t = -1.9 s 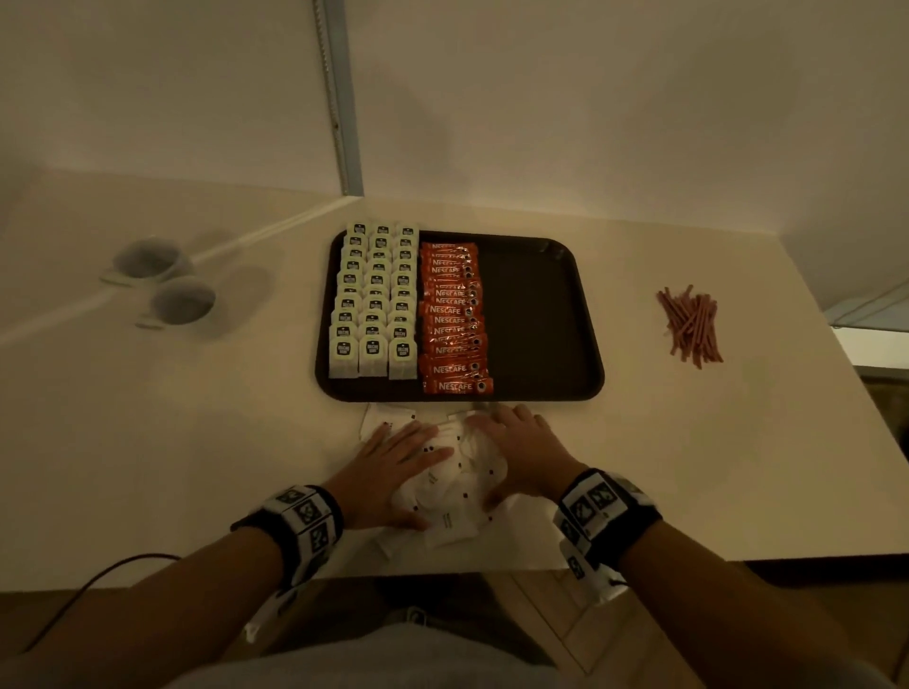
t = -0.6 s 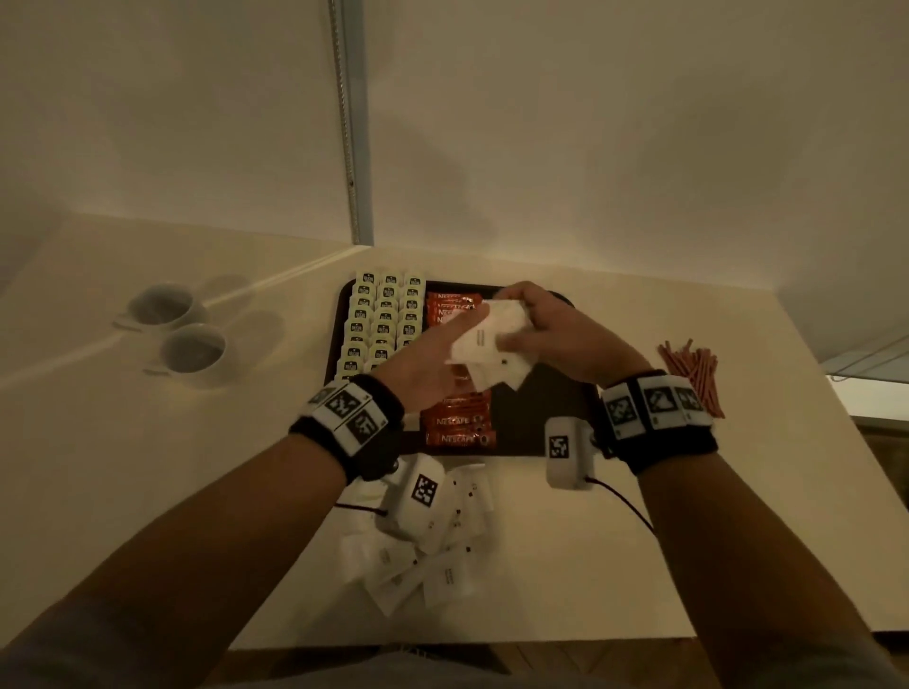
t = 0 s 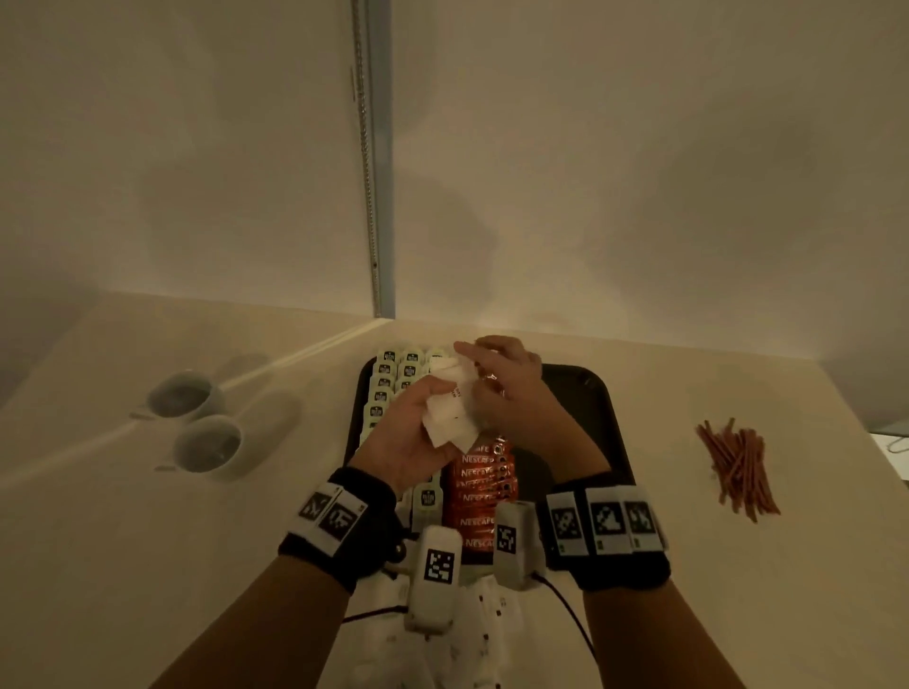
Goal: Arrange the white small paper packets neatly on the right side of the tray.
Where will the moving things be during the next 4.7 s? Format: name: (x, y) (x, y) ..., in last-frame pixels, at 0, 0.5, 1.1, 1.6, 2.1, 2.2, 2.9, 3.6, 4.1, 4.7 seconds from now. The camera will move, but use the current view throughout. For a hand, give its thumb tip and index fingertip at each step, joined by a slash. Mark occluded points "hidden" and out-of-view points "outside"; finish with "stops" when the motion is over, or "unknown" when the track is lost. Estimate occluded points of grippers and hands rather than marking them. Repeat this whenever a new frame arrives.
bunch of white sugar packets: (452, 402) (443, 397) (436, 376) (416, 381) (416, 380) (416, 381) (422, 358) (423, 349) (421, 370) (424, 368)
white sugar packet: hidden (473, 370) (491, 359) (531, 372) (522, 370) stops
white sugar packet: hidden hidden hidden hidden hidden hidden (452, 347) (467, 354) (557, 370) (552, 378)
left hand: (455, 383)/(474, 372) (443, 351)/(469, 354) (461, 368)/(460, 348) (413, 364)/(425, 352) (412, 367)/(419, 348) (411, 368)/(418, 349) (438, 349)/(441, 331) (450, 352)/(443, 329) (415, 358)/(429, 342) (417, 357)/(430, 347)
right hand: (473, 379)/(453, 342) (477, 371)/(480, 356) (504, 375)/(496, 364) (544, 380)/(544, 378) (539, 376)/(541, 376) (540, 378)/(540, 377) (454, 353)/(455, 337) (477, 365)/(470, 359) (569, 375)/(572, 369) (567, 382)/(569, 377)

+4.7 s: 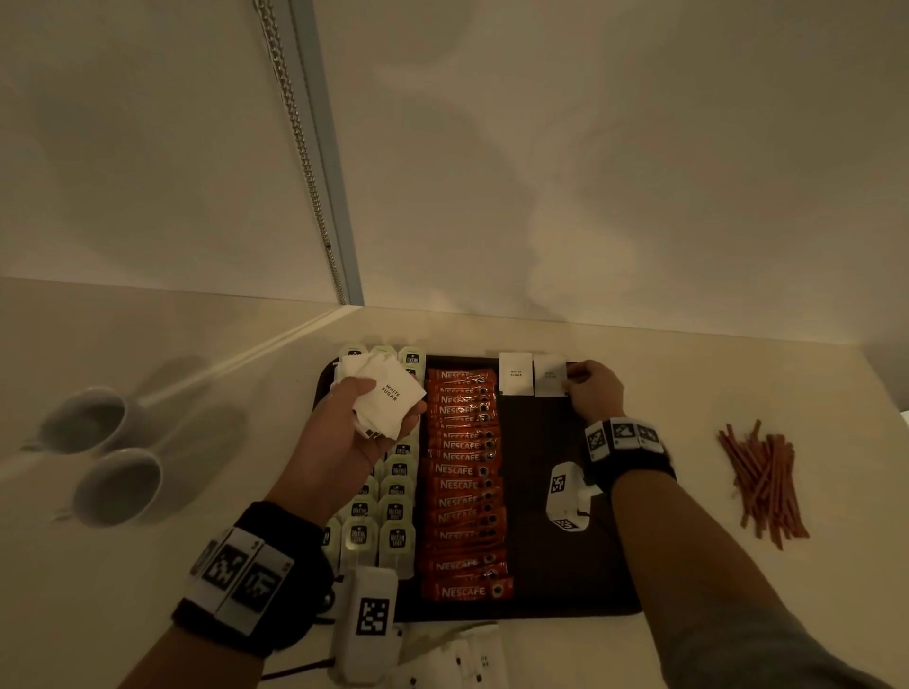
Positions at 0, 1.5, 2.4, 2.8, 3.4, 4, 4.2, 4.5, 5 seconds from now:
bunch of white sugar packets: (384, 393) (361, 385) (373, 381) (374, 383) (376, 386) (378, 381) (366, 379) (365, 387) (363, 395)
white sugar packet: hidden (526, 378) (508, 391) stops
white sugar packet: hidden hidden hidden (432, 372) (552, 385) (545, 397) stops
white sugar packet: hidden hidden hidden hidden hidden hidden (409, 386) (425, 384) (533, 393)
left hand: (374, 378)/(391, 366) (373, 374)/(372, 355) (377, 379)/(374, 353) (383, 381)/(385, 354) (379, 383)/(375, 358) (392, 378)/(377, 350) (400, 381)/(380, 351) (400, 396)/(381, 358) (370, 398)/(365, 373)
right hand: (568, 381)/(570, 374) (543, 384)/(551, 373) (496, 361)/(500, 361) (456, 370)/(449, 372) (569, 389)/(572, 384) (489, 365)/(489, 373) (423, 394)/(433, 403) (436, 389)/(435, 381) (550, 396)/(551, 383)

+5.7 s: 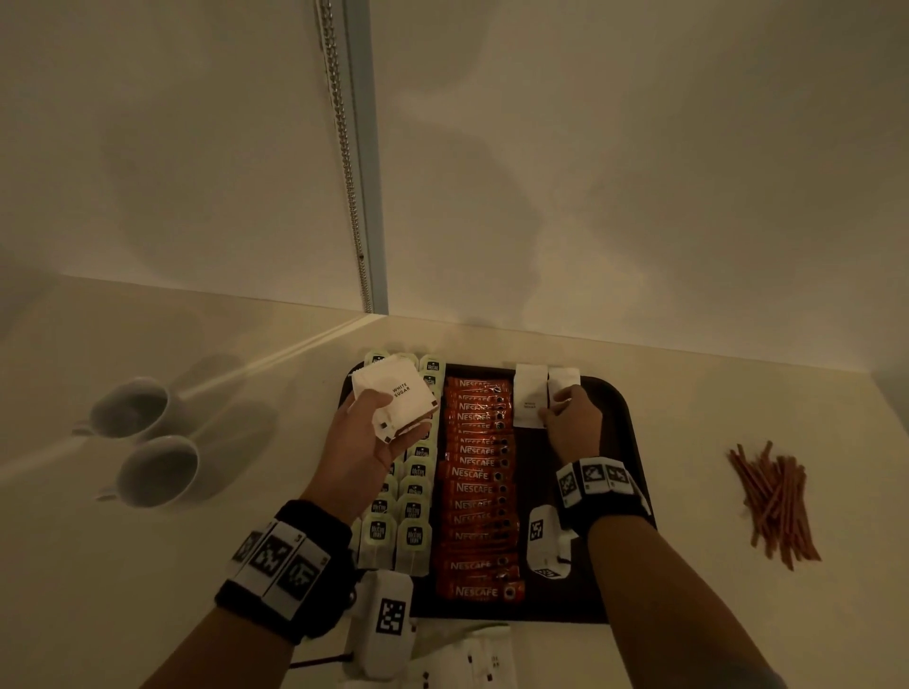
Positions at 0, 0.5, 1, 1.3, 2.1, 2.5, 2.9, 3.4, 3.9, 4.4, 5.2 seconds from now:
bunch of white sugar packets: (395, 393) (401, 386) (401, 395) (405, 399) (399, 385) (398, 411) (396, 408) (398, 405) (400, 387) (421, 399) hidden
white sugar packet: hidden (440, 391) (569, 400) (571, 409) (572, 412) (572, 412) (572, 412) (572, 412) (572, 412) (572, 412) hidden
white sugar packet: hidden hidden hidden hidden (433, 387) (529, 395) (536, 417) (531, 413) (542, 415) stops
white sugar packet: hidden hidden hidden hidden hidden hidden hidden hidden (436, 387) (484, 383) (568, 417)
left hand: (388, 395)/(389, 366) (423, 391)/(417, 358) (398, 389)/(406, 364) (400, 389)/(412, 359) (420, 387)/(418, 363) (387, 399)/(404, 381) (385, 398)/(403, 377) (387, 397)/(403, 374) (429, 385)/(427, 367) (428, 393)/(438, 381) (395, 374)/(413, 370)
right hand: (544, 411)/(556, 402) (454, 388)/(449, 388) (579, 408)/(578, 402) (583, 412)/(586, 409) (455, 389)/(451, 389) (544, 404)/(543, 402) (553, 423)/(558, 420) (547, 419)/(555, 418) (449, 384)/(449, 386) (495, 388)/(491, 378) (586, 423)/(593, 419)

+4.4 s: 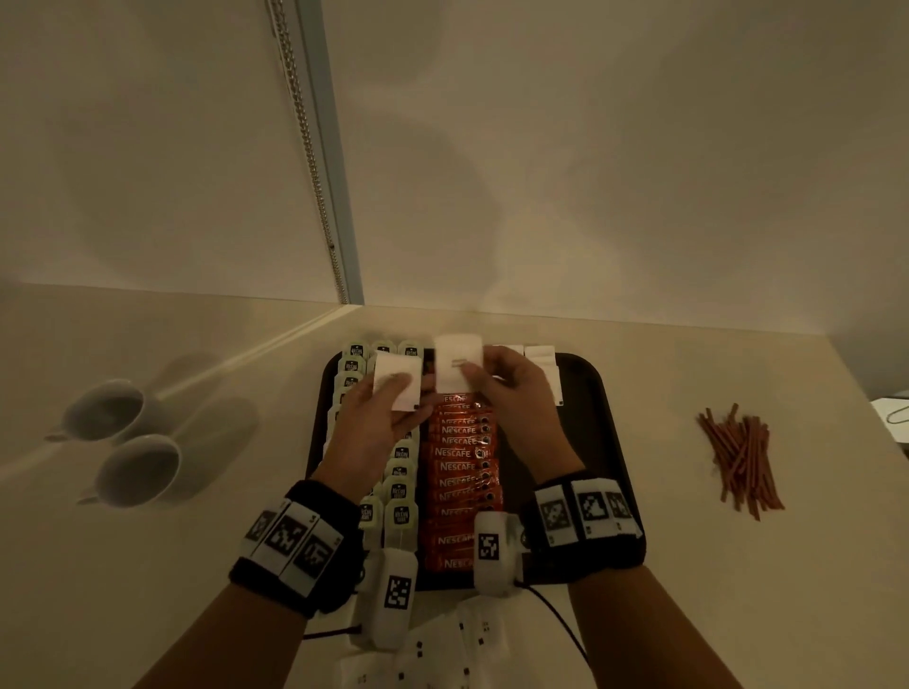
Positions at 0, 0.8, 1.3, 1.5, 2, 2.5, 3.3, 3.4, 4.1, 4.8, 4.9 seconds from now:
second bunch of white sugar packets: hidden hidden hidden hidden hidden hidden (454, 644) (457, 645) (496, 635) (432, 535) (423, 500)
white sugar packet: (459, 362) (545, 393) stops
white sugar packet: hidden (394, 379) (431, 372) (459, 367) (518, 400) (510, 399) stops
left hand: (404, 374)/(414, 363) (370, 358)/(388, 352) (422, 369)/(426, 375) (419, 380)/(419, 373) (278, 504)/(297, 497) (190, 597)/(218, 588) outside outside outside (420, 499)/(462, 494) (412, 456)/(463, 462)
right hand: (469, 366)/(465, 356) (562, 397)/(569, 393) (451, 383)/(443, 381) (475, 380)/(467, 373) (533, 408)/(536, 399) (518, 409)/(521, 410) outside/(476, 598) outside/(473, 599) (494, 642)/(489, 614) (447, 517)/(436, 473) (432, 486)/(418, 439)

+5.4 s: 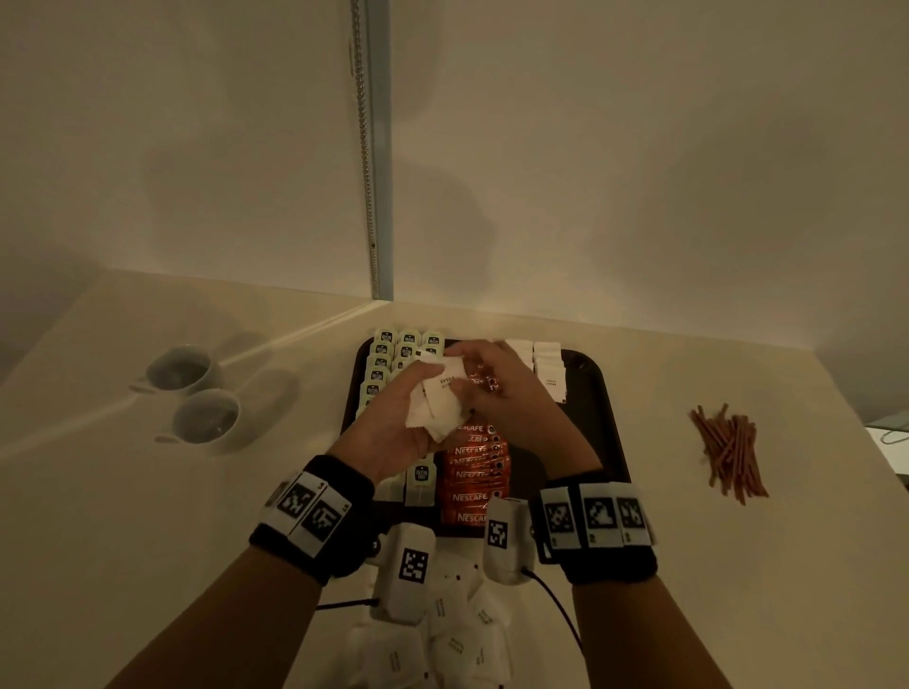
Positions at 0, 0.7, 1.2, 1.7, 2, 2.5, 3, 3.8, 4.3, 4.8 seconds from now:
second bunch of white sugar packets: (438, 396) (410, 366) (416, 345) (406, 370) (404, 364) (416, 365) (420, 354) (411, 361) (407, 364) (414, 360)
white sugar packet: hidden (469, 330) (463, 339) (558, 372) (553, 380) (547, 370) (547, 370) (547, 370) (547, 370) hidden
white sugar packet: hidden hidden hidden hidden hidden hidden (475, 327) (537, 349) (523, 388) (520, 388)
left hand: (445, 364)/(463, 368) (444, 362)/(441, 346) (444, 349)/(440, 326) (401, 357)/(425, 345) (403, 354)/(433, 344) (413, 356)/(419, 347) (443, 349)/(438, 336) (405, 348)/(422, 333) (397, 354)/(414, 337) (417, 352)/(420, 335)
right hand: (452, 382)/(444, 351) (477, 354)/(484, 348) (465, 367)/(457, 350) (569, 390)/(570, 382) (566, 393)/(574, 388) (536, 353)/(540, 356) (471, 341)/(469, 325) (551, 366)/(551, 355) (536, 402)/(542, 398) (517, 372)/(520, 376)

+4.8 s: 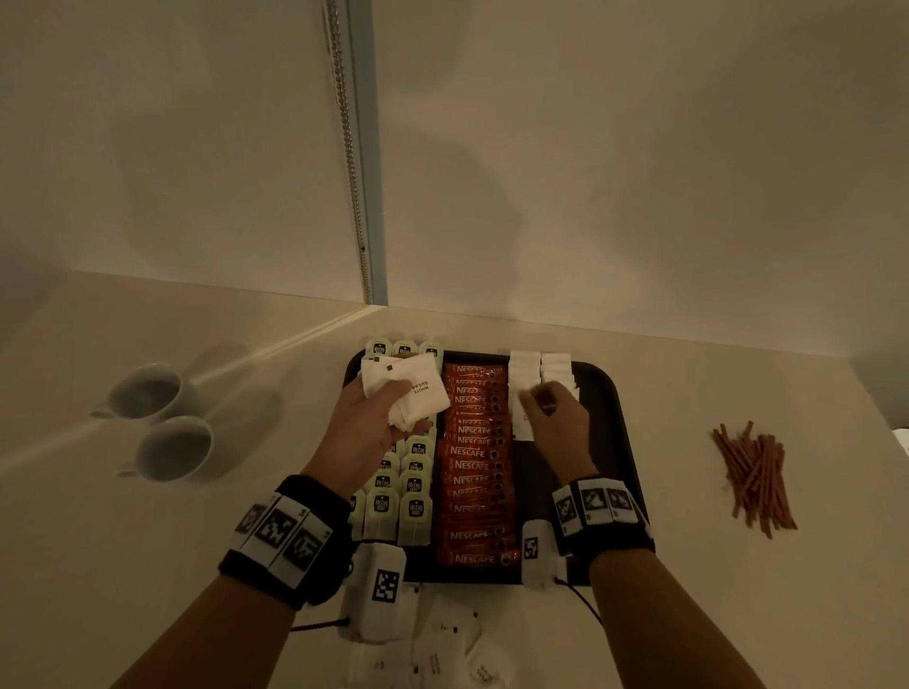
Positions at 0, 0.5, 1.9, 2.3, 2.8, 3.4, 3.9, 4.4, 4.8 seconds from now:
second bunch of white sugar packets: (405, 389) (409, 376) (405, 390) (418, 375) (401, 367) (397, 377) (403, 388) (420, 385) (397, 372)
white sugar packet: hidden (467, 388) (564, 415) stops
white sugar packet: hidden hidden hidden (456, 384) (450, 378) (534, 380) (533, 427) (525, 434) (525, 434)
left hand: (407, 381)/(411, 360) (447, 381)/(439, 358) (402, 381)/(422, 365) (445, 378)/(444, 366) (436, 369)/(425, 348) (386, 361)/(412, 349) (388, 364)/(415, 356) (411, 365)/(424, 359) (432, 370)/(423, 356)
right hand: (522, 394)/(525, 397) (469, 379)/(469, 356) (579, 424)/(585, 420) (475, 362)/(466, 356) (458, 387)/(467, 370) (545, 391)/(540, 381) (547, 430)/(553, 420) (500, 381)/(499, 379) (463, 371)/(463, 369)

